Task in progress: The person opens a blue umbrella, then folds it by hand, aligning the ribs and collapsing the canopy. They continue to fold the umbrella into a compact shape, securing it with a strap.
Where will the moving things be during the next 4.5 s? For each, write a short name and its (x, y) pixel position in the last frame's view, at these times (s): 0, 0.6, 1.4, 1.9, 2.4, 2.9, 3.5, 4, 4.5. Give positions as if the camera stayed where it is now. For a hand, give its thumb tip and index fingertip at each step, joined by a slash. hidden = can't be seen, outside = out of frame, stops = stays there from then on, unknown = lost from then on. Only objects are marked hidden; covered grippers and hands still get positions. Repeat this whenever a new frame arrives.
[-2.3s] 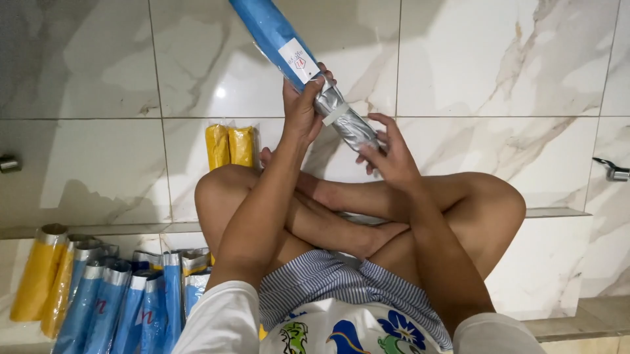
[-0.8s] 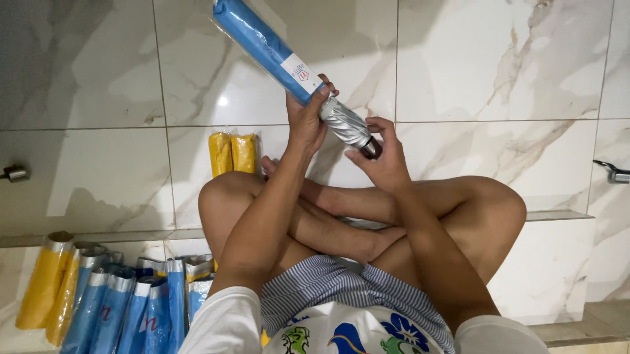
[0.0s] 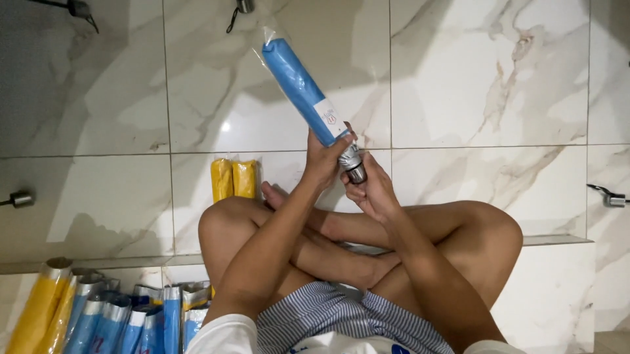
blue umbrella sleeve in clear plastic: (303, 92) (310, 113) (308, 121) (289, 127) (257, 116) (223, 86) (156, 119) (157, 177) (57, 245)
rolled silver folding umbrella: (348, 157) (348, 160) (323, 167) hidden hidden hidden hidden hidden hidden
left hand: (354, 139)/(334, 121) (330, 117)/(322, 113) (332, 138)/(305, 127) (298, 153)/(279, 136) (266, 136)/(255, 123) (233, 114)/(226, 99) (177, 145)/(172, 130) (196, 198)/(186, 186) (101, 197)/(97, 195)
right hand: (368, 152)/(351, 158) (363, 156)/(356, 155) (338, 176)/(350, 152) (309, 166)/(313, 147) (275, 148)/(267, 123) (252, 125)/(245, 100) (204, 174)/(199, 161) (188, 173)/(187, 147) (116, 181)/(112, 156)

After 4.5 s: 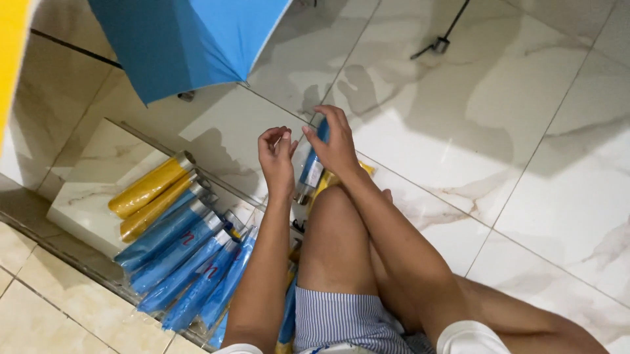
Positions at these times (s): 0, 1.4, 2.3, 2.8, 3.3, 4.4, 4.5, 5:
blue umbrella with silver lining: (187, 41) outside (337, 79) (337, 101) (316, 92) (260, 10) (242, 6) outside
left hand: (287, 133)/(280, 129) (250, 165)/(251, 163) (287, 255)/(282, 255) (239, 275)/(235, 263) (204, 320)/(233, 305) (270, 201)/(306, 189) (257, 197)/(300, 182) (236, 194)/(280, 191)
right hand: (304, 128)/(314, 108) (249, 144)/(257, 146) (441, 208)/(487, 189) (487, 226)/(496, 241) (451, 263)/(440, 206) (373, 153)/(387, 119) (362, 121)/(373, 97) (361, 104)/(394, 79)

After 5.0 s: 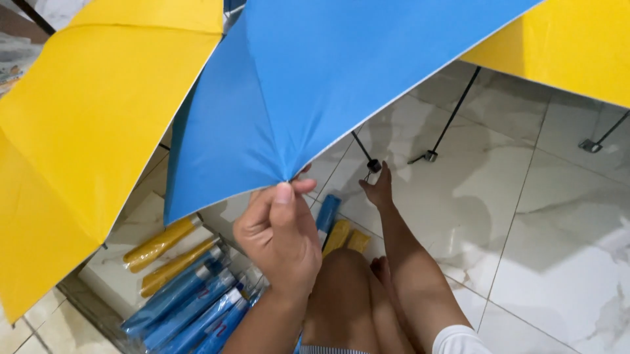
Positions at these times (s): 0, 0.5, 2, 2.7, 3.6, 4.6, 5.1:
blue umbrella with silver lining: (315, 74) (305, 48) (239, 76) (252, 73) (290, 135) (498, 263) (547, 299)
left hand: (284, 189)/(305, 193) (228, 172)/(253, 166) (249, 67)/(264, 71) (275, 92)/(290, 98) (310, 161)/(324, 168) (498, 279)/(494, 292) (474, 326)/(474, 329)
right hand: (359, 179)/(385, 162) (355, 176)/(360, 171) (368, 260)/(374, 254) (360, 258)/(368, 254) (385, 293)/(395, 286) (568, 317)/(596, 329) outside

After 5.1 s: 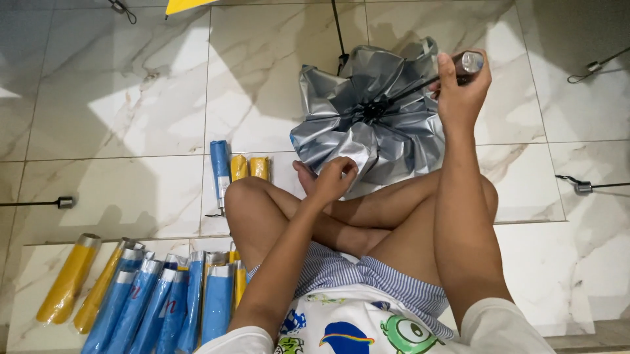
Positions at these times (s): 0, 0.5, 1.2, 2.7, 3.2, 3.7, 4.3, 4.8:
blue umbrella with silver lining: (371, 113) (373, 105) (386, 107) (396, 110) stops
left hand: (354, 169)/(356, 172) (371, 148)/(371, 137) (358, 144)/(362, 140) (382, 139)/(378, 136) (387, 129)/(379, 128) (374, 145)/(365, 142) (376, 126)/(372, 125) (364, 134)/(375, 108)
right hand: (443, 53)/(453, 64) (394, 84)/(391, 88) (396, 91)/(399, 102) (403, 111)/(396, 112) (393, 117)/(394, 109) (415, 108)/(416, 110) (394, 117)/(394, 117) (402, 118)/(403, 118)

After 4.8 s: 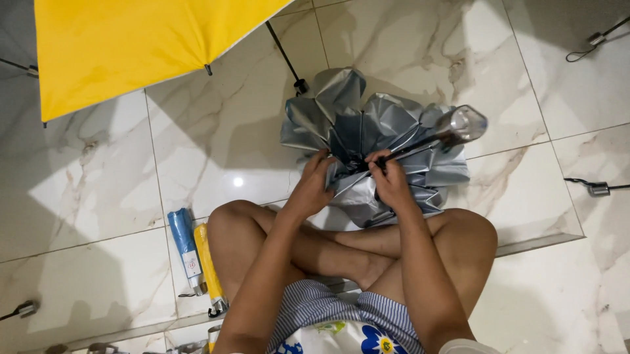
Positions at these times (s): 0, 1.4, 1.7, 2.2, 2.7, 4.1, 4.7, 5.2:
blue umbrella with silver lining: (366, 157) (379, 160) (382, 156) (378, 160) (380, 160) (389, 157) (393, 158) (386, 159)
left hand: (330, 191)/(337, 159) (350, 175)/(362, 167) (323, 164)/(323, 164) (331, 164)/(316, 161) (333, 174)/(324, 168) (337, 190)/(355, 158) (348, 206)/(348, 192) (362, 215)/(359, 195)
right hand: (371, 162)/(373, 162) (371, 160)/(374, 162) (390, 152)/(389, 157) (374, 160)/(376, 165) (371, 160)/(373, 164) (373, 155)/(377, 155) (389, 151)/(385, 151) (374, 158)/(371, 155)

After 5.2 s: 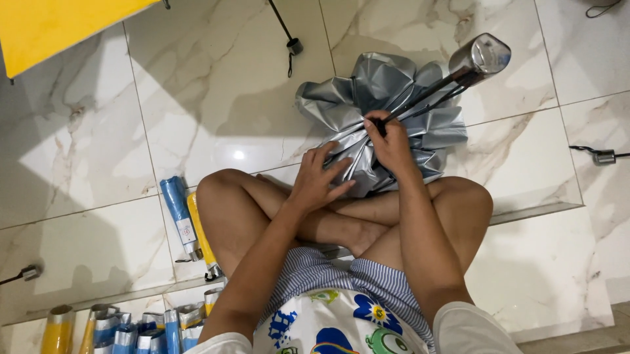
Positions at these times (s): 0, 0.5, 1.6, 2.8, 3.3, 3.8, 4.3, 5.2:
blue umbrella with silver lining: (381, 121) (382, 124) (390, 118) (385, 124) (375, 125) (374, 123) (372, 122) (370, 127)
left hand: (354, 181)/(351, 159) (322, 162)/(322, 159) (314, 170)/(318, 144) (326, 153)/(326, 148) (311, 148)/(310, 143) (301, 145)/(311, 130) (303, 146)/(310, 143) (326, 157)/(340, 141)
right hand: (368, 120)/(366, 117) (366, 121)/(366, 118) (387, 109)/(383, 116) (369, 117)/(369, 124) (357, 121)/(359, 127) (350, 112)/(353, 120) (356, 122)/(359, 128) (345, 132)/(351, 126)

